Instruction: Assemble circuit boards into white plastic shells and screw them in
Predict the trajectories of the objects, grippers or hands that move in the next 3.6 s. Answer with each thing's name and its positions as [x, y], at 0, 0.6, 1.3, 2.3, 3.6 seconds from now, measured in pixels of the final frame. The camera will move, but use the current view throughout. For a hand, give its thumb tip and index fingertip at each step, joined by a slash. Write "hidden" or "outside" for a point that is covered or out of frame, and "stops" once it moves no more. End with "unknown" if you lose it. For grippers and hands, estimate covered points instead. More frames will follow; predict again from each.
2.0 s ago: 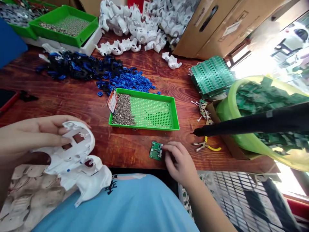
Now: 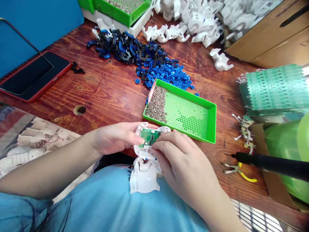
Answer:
white plastic shell: [146, 160] [143, 150] [144, 150] [99, 141] [131, 137]
wide green circuit board: [151, 137] [150, 130] [148, 135] [103, 120] [130, 120]
small blue plastic button: hidden hidden hidden [137, 81] [131, 140]
left hand: [148, 144]/[165, 132] [151, 134]/[152, 122] [153, 139]/[153, 128] [94, 121]/[99, 121] [125, 123]/[136, 118]
right hand: [155, 149]/[152, 149] [156, 146]/[154, 138] [159, 140]/[161, 133] [142, 80]/[137, 81] [134, 148]/[133, 144]

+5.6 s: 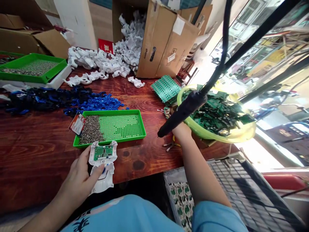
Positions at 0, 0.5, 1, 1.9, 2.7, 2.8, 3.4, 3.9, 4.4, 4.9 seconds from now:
narrow green circuit board with wire: hidden hidden [129, 181] [99, 171] [92, 173] [92, 173] [116, 152] [123, 151] [110, 150] [105, 152]
black plastic bracket: hidden hidden hidden hidden hidden hidden hidden hidden [49, 135] [93, 164]
left hand: [100, 160]/[92, 145] [97, 163]/[90, 149] [108, 189]/[115, 166] [89, 177]/[99, 169] [78, 176]/[87, 169] [78, 175]/[87, 168] [46, 125]/[57, 122] [20, 102]/[21, 103] [40, 139]/[46, 140] [96, 169]/[100, 153]
right hand: [167, 123]/[172, 119] [179, 128]/[180, 126] [140, 175]/[135, 170] [107, 177]/[103, 169] [102, 173]/[95, 172] [103, 173]/[96, 172] [120, 159]/[117, 153] [128, 159]/[125, 154] [112, 155]/[114, 151] [109, 159]/[111, 156]

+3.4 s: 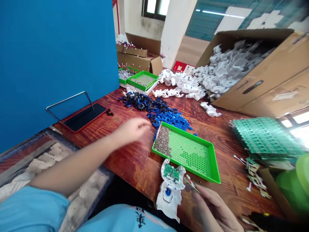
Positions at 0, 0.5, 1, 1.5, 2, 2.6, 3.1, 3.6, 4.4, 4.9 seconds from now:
narrow green circuit board with wire: [192, 186] [199, 191] [194, 183] [191, 183] [184, 187] [173, 187] [171, 189] [170, 190] [168, 193] [167, 194]
black plastic bracket: hidden hidden [152, 136] [177, 187] [171, 182] [166, 189] [168, 191] [167, 192] [163, 192] [163, 193]
left hand: [150, 126]/[152, 126] [133, 100]/[132, 100] [149, 137]/[149, 139] [182, 196]/[182, 178] [175, 187]/[172, 182] [176, 200]/[176, 200] [177, 200]/[182, 199] [175, 199]/[180, 204] [170, 200]/[164, 208] [170, 198]/[164, 209]
right hand: [195, 197]/[195, 189] [204, 206]/[203, 197] [197, 192]/[199, 189] [196, 196]/[197, 193] [187, 196]/[192, 188] [179, 195]/[179, 189] [180, 197]/[179, 190] [179, 197]/[177, 191] [176, 201]/[171, 193] [178, 204]/[171, 200]

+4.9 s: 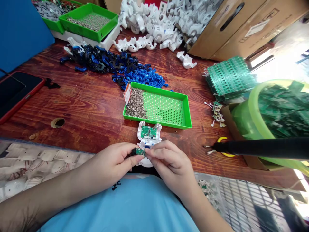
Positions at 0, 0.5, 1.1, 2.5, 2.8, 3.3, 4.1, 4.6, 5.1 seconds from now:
narrow green circuit board with wire: [141, 152] [145, 162] [143, 156] [141, 152] [141, 151] [140, 151] [152, 136] [152, 138] [148, 151]
black plastic bracket: [136, 153] [143, 164] [139, 159] [138, 155] [138, 155] [137, 155] [152, 144] [151, 142] [149, 156]
left hand: [144, 154]/[140, 165] [142, 164]/[142, 171] [145, 161]/[143, 169] [143, 155]/[141, 166] [143, 156]/[138, 168] [141, 154]/[134, 170] [156, 138]/[164, 139] [136, 154]/[140, 144] [147, 159]/[149, 141]
right hand: [152, 156]/[144, 156] [153, 167]/[150, 158] [144, 168]/[147, 158] [149, 159]/[144, 152] [148, 159]/[144, 151] [146, 159]/[143, 155] [150, 152]/[156, 136] [154, 148]/[153, 135] [153, 163]/[149, 150]

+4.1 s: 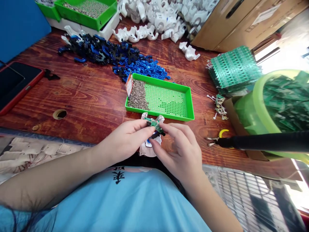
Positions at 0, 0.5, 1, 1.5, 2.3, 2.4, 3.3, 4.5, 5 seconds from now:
white plastic shell: [150, 138] [150, 138] [153, 136] [155, 137] [159, 139] [159, 140] [160, 141] [161, 148] hidden
wide green circuit board: [151, 123] [151, 123] [154, 126] [155, 127] [156, 123] [157, 126] [158, 123] [158, 128] hidden
narrow green circuit board with wire: [155, 125] [154, 128] [151, 142] [149, 141] [152, 147] [152, 148] [152, 147] [153, 148] hidden
black plastic bracket: [156, 133] [153, 133] [152, 146] [149, 146] [152, 150] [152, 151] [152, 151] [155, 154] hidden
black electric screwdriver: [270, 142] [270, 142] [270, 142] [270, 142] [270, 142] [270, 142] [270, 142] [270, 142] outside
left hand: [159, 126]/[167, 129] [139, 144]/[142, 136] [150, 148]/[151, 132] [153, 143]/[152, 131] [147, 148]/[147, 133] [147, 150]/[147, 135] [152, 150]/[156, 136] [162, 151]/[160, 144] unknown
right hand: [154, 141]/[159, 124] [157, 139]/[156, 126] [156, 153]/[152, 140] [152, 149]/[149, 143] [161, 152]/[161, 149] [161, 154]/[162, 150] [158, 155]/[160, 151] [254, 162]/[275, 155] [258, 113]/[288, 101]

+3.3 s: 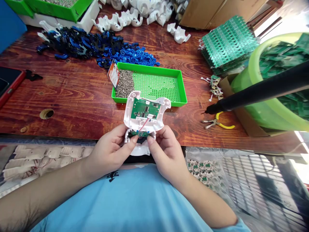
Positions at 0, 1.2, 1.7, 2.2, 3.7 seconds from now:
white plastic shell: [144, 124] [149, 133] hidden hidden [151, 120]
wide green circuit board: [145, 109] [148, 115] hidden hidden [151, 110]
narrow green circuit board with wire: [141, 133] [144, 136] hidden hidden [152, 128]
black plastic bracket: [141, 137] [146, 141] hidden hidden [154, 130]
black electric screwdriver: [263, 90] [263, 90] [267, 68] outside [236, 13]
left hand: [141, 136]/[145, 123] [152, 137]/[152, 131] unknown
right hand: [148, 141]/[149, 137] [247, 134]/[269, 122] [250, 81]/[282, 63] outside/[289, 57] [202, 22]/[199, 40]

